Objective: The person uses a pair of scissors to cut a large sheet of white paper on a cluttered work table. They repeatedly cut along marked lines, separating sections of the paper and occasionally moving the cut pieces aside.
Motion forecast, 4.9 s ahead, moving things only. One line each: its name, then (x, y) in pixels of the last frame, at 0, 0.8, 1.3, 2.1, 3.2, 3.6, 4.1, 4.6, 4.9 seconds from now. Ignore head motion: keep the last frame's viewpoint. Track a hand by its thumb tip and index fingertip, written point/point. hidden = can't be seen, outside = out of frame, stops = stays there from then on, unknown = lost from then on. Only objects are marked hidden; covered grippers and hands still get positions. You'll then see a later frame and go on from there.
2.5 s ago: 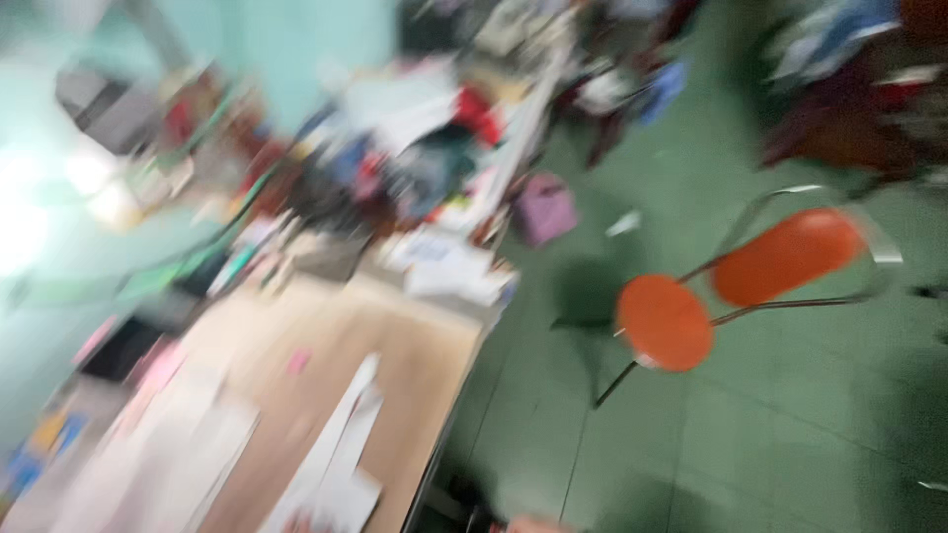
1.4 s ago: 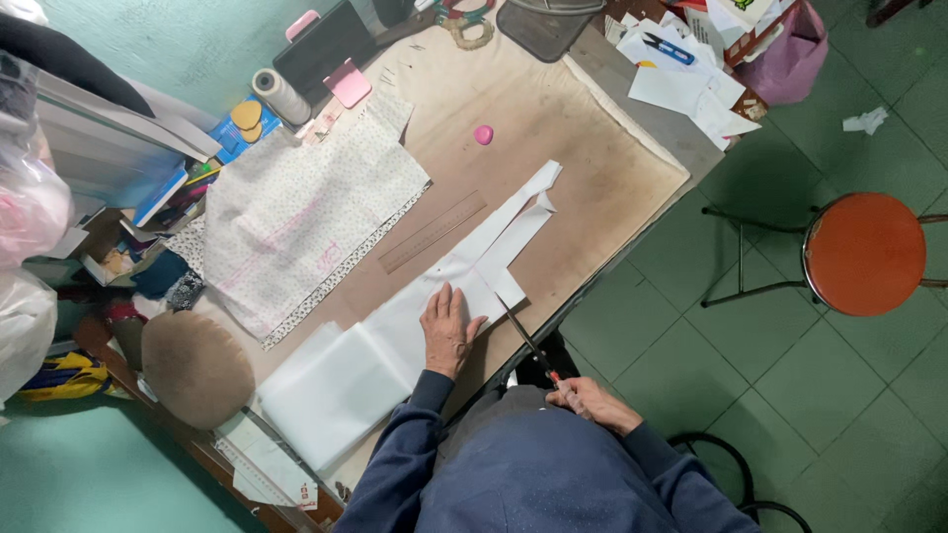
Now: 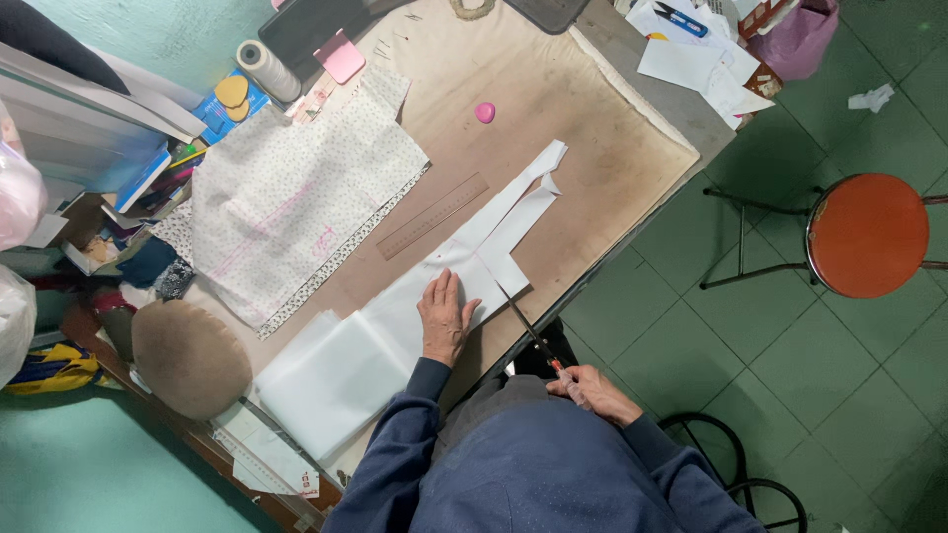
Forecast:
large tailor's scissors with red wrapped handles: (542, 345) (542, 344) (537, 337) (531, 330) (523, 319) (522, 317) (521, 317) (587, 280) (606, 241)
L-shaped white cut piece: (499, 250) (499, 250) (499, 250) (499, 250) (499, 250) (499, 250) (499, 250) (499, 250) (527, 215)
left hand: (485, 302)/(459, 275) (483, 302)/(458, 276) (480, 300)/(458, 276) (479, 301)/(457, 276) (478, 301)/(457, 276) (477, 300)/(457, 275) (477, 300)/(456, 275) (490, 272)/(479, 251) (546, 204)/(534, 183)
right hand: (554, 380)/(553, 399) (551, 381)/(553, 398) (547, 376)/(546, 395) (546, 367)/(545, 382) (526, 352)/(526, 369) (529, 354)/(532, 371) (526, 356)/(531, 372) (594, 328)/(599, 342) (610, 284)/(614, 294)

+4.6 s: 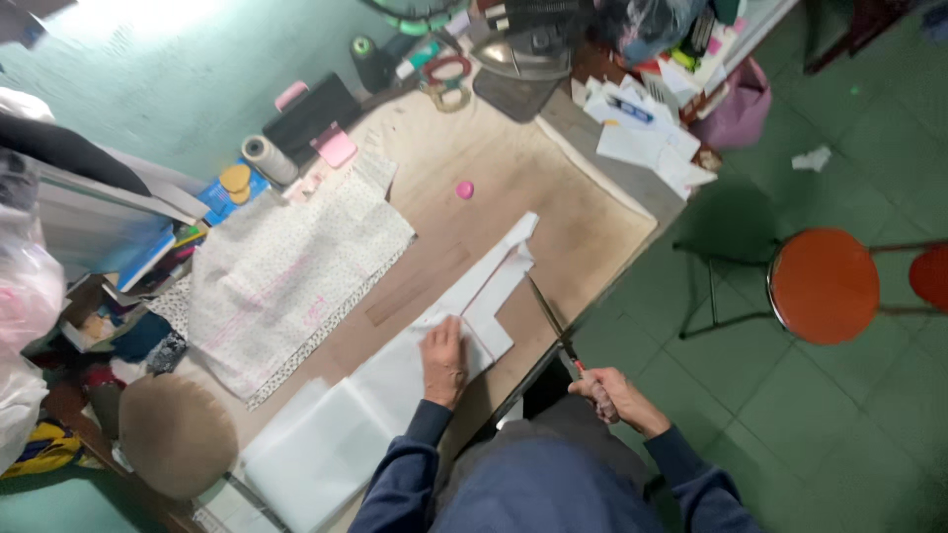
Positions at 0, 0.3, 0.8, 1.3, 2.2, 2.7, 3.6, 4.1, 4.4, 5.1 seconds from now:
large tailor's scissors with red wrapped handles: (566, 343) (581, 306) (596, 278) (583, 208) stops
large folded white sheet: (355, 415) (355, 415) (355, 415) (355, 415) (355, 415) (355, 415) (380, 412) stops
L-shaped white cut piece: (480, 314) (509, 281) (496, 311) (529, 301) (458, 216) (415, 171) stops
left hand: (475, 339)/(463, 319) (524, 273)/(512, 255) (541, 268)/(539, 266) (554, 263)/(551, 263) (441, 162)/(439, 167) (398, 123)/(378, 115) (408, 376)/(409, 374) outside outside (463, 331)/(446, 319)
right hand: (575, 389)/(582, 403) (587, 346)/(592, 356) (606, 314)/(606, 329) (587, 249)/(597, 240) (586, 250)/(586, 255) (564, 287)/(563, 286) (494, 344)/(485, 339) (578, 304)/(578, 301) (596, 242)/(601, 231) (601, 245)/(608, 230)

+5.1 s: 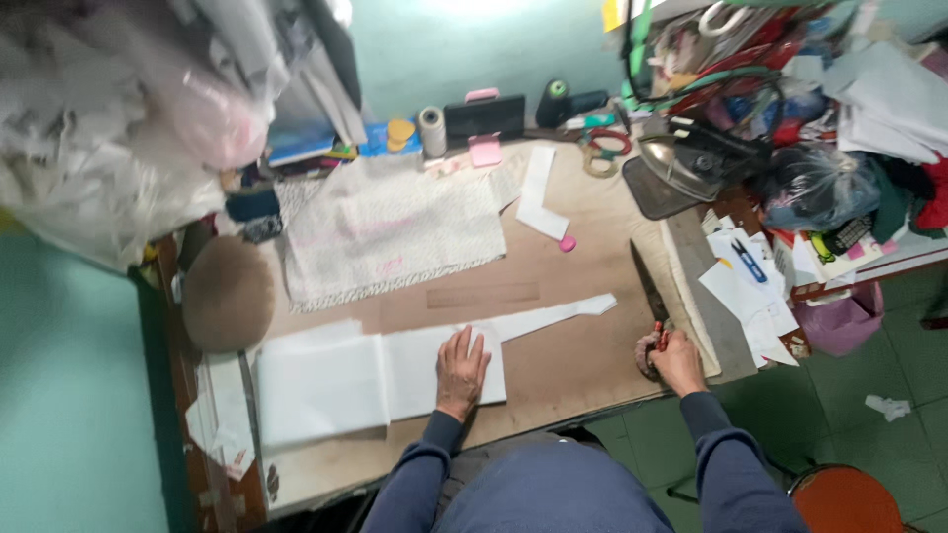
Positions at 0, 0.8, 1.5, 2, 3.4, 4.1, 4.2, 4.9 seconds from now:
large tailor's scissors with red wrapped handles: (658, 312) (652, 332) (536, 403) (530, 401) (528, 397) (523, 389) (521, 386) (673, 308)
long narrow white strip: (555, 314) (555, 314) (555, 314) (555, 314) (555, 314) (555, 314) (555, 314) (578, 307)
left hand: (495, 355)/(486, 335) (493, 352)/(488, 337) (490, 356)/(484, 336) (489, 354)/(484, 336) (491, 353)/(483, 333) (492, 353)/(482, 332) (492, 353)/(482, 332) (554, 329)/(553, 310)
right hand: (653, 357)/(667, 347) (644, 374)/(645, 381) (552, 427)/(543, 443) (526, 424)/(526, 443) (529, 429)/(525, 443) (524, 413)/(517, 430) (530, 416)/(522, 434) (654, 344)/(656, 341)

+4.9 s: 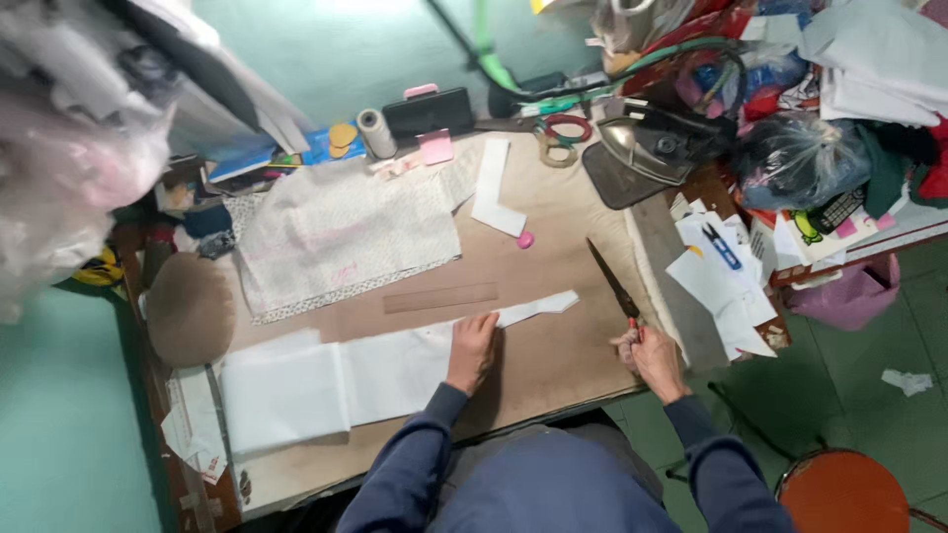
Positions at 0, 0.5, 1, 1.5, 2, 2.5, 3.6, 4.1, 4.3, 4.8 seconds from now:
large tailor's scissors with red wrapped handles: (628, 306) (628, 279) (641, 309) hidden hidden hidden (602, 301) (591, 314) (587, 318) (578, 330)
long narrow white strip: (530, 309) (523, 313) (505, 329) (365, 302) hidden hidden hidden hidden hidden hidden
left hand: (504, 334)/(502, 315) (516, 323)/(510, 317) (501, 318)/(497, 303) (271, 315)/(269, 305) outside outside (484, 362)/(444, 352) (468, 391)/(454, 386) (448, 405)/(441, 405) (461, 390)/(443, 405)
right hand: (617, 341)/(620, 338) (602, 327)/(614, 315) (517, 334)/(502, 322) (363, 298)/(368, 305) outside (168, 258)/(151, 261) (625, 308)/(635, 282) unknown

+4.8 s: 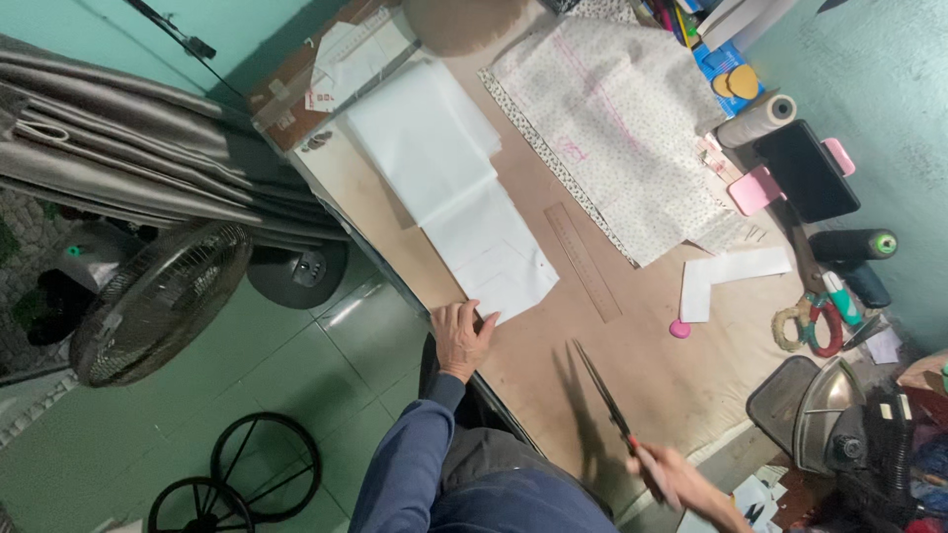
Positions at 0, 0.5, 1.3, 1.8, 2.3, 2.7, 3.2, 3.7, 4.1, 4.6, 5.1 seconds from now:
large tailor's scissors with red wrapped handles: (622, 425) (588, 347) (590, 341) (590, 341) (591, 343) (589, 342) (585, 338) (578, 329) (573, 327) (562, 317) (563, 317)
right hand: (635, 446)/(620, 456) (607, 378)/(604, 388) (604, 385)/(604, 389) (604, 392)/(606, 392) (613, 394)/(620, 397) (604, 395)/(614, 399) (597, 392)/(610, 403) (598, 378)/(617, 393) (595, 373)/(611, 387) (586, 373)/(602, 378) (586, 371)/(605, 382)

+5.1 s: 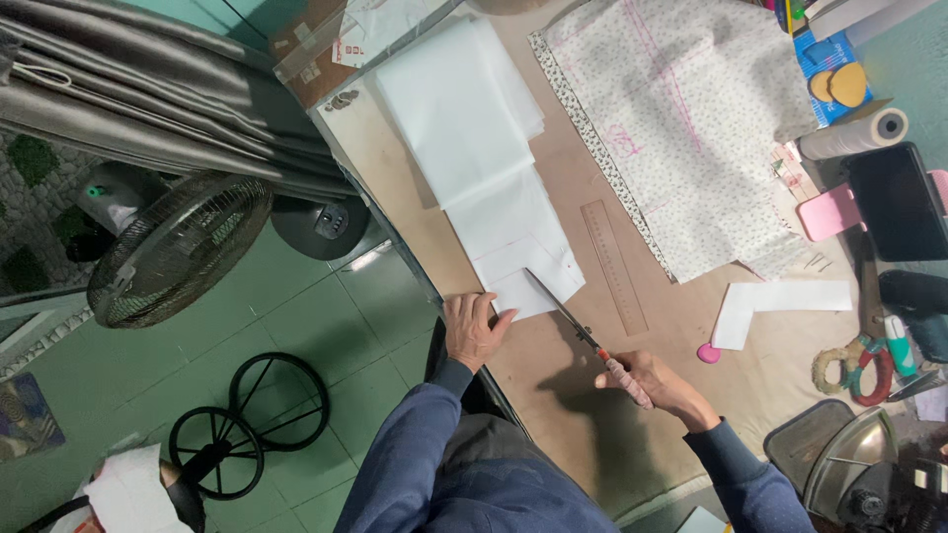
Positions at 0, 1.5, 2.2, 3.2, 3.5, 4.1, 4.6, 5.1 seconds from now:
large tailor's scissors with red wrapped handles: (584, 333) (628, 350) (627, 337) (625, 334) (624, 333) (624, 335) (625, 333) (614, 324)
left hand: (519, 317)/(496, 300) (515, 316)/(503, 294) (561, 317)/(559, 293) (560, 314)/(558, 291) stops
right hand: (598, 381)/(617, 394) (643, 392)/(652, 406) (639, 381)/(646, 391) (638, 381)/(644, 390) (636, 383)/(643, 390) (636, 386)/(646, 393) (634, 382)/(645, 391) (626, 370)/(638, 382)

